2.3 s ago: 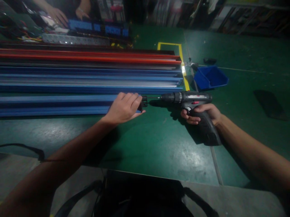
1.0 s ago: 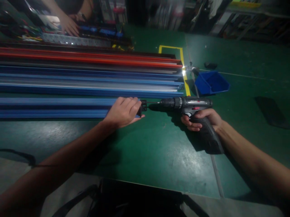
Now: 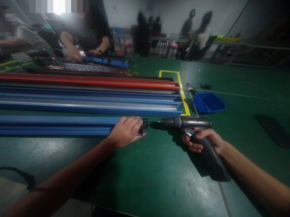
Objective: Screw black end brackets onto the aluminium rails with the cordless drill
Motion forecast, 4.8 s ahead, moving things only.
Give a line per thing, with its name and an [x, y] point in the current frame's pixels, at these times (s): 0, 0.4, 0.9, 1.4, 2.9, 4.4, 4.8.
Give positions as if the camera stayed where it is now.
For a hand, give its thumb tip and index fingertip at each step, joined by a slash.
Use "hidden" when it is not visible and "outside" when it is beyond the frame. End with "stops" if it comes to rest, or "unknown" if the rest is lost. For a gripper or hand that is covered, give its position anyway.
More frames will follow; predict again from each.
blue aluminium rail with black end bracket: [72, 126] [73, 125] [75, 125] [77, 124] [77, 125] [83, 125] [85, 125]

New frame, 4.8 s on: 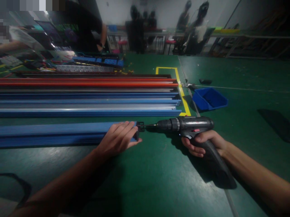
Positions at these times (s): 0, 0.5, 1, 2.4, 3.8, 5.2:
black cordless drill: [193, 130] [193, 130] [193, 130] [192, 130] [234, 186] [203, 180]
blue aluminium rail with black end bracket: [72, 134] [68, 134] [67, 135] [67, 135] [4, 142] [5, 136]
left hand: [139, 139]/[138, 130] [138, 138]/[142, 134] [139, 139]/[139, 132] [141, 139]/[138, 133] [140, 136]/[137, 123] [138, 134]/[137, 117]
right hand: [198, 140]/[189, 144] [197, 139]/[187, 144] [197, 140]/[188, 144] [198, 140]/[189, 144] [235, 209]/[236, 202] unknown

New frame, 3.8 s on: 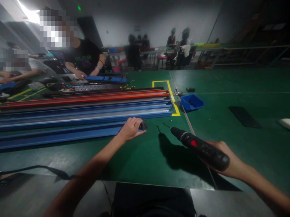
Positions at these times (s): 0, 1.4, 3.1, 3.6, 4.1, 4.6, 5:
black cordless drill: [200, 148] [179, 141] stops
blue aluminium rail with black end bracket: [73, 134] [74, 131] [58, 135] [76, 132] [88, 130] [88, 130] [83, 129]
left hand: [145, 131]/[142, 122] [144, 130]/[142, 119] [145, 130]/[142, 116] [144, 131]/[143, 118] stops

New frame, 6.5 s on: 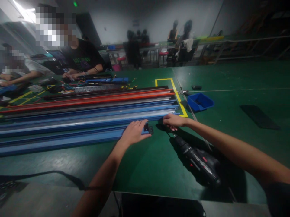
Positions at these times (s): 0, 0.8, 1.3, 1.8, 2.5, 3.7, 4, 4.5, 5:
black cordless drill: [199, 162] [199, 162] [199, 162] [199, 162] [199, 162] [196, 164] [196, 166] [196, 148] [196, 130]
blue aluminium rail with black end bracket: [76, 139] [82, 138] [86, 138] [88, 138] [88, 138] [85, 138] [84, 139] [81, 139] [84, 140]
right hand: [164, 124]/[166, 125] [164, 127]/[167, 129] [163, 125]/[166, 126] [164, 126]/[169, 128] [168, 126]/[170, 128] [207, 161]/[198, 152] [211, 155]/[200, 149] unknown

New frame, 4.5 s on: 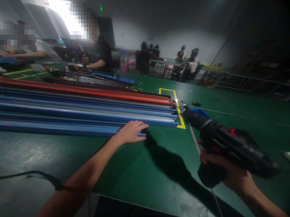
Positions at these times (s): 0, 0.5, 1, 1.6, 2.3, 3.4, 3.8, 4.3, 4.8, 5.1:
black cordless drill: [196, 158] [198, 140] [197, 140] [195, 141] [193, 142] [192, 142] [191, 142] [192, 143] stops
blue aluminium rail with black end bracket: [75, 127] [78, 128] [90, 128] [96, 129] stops

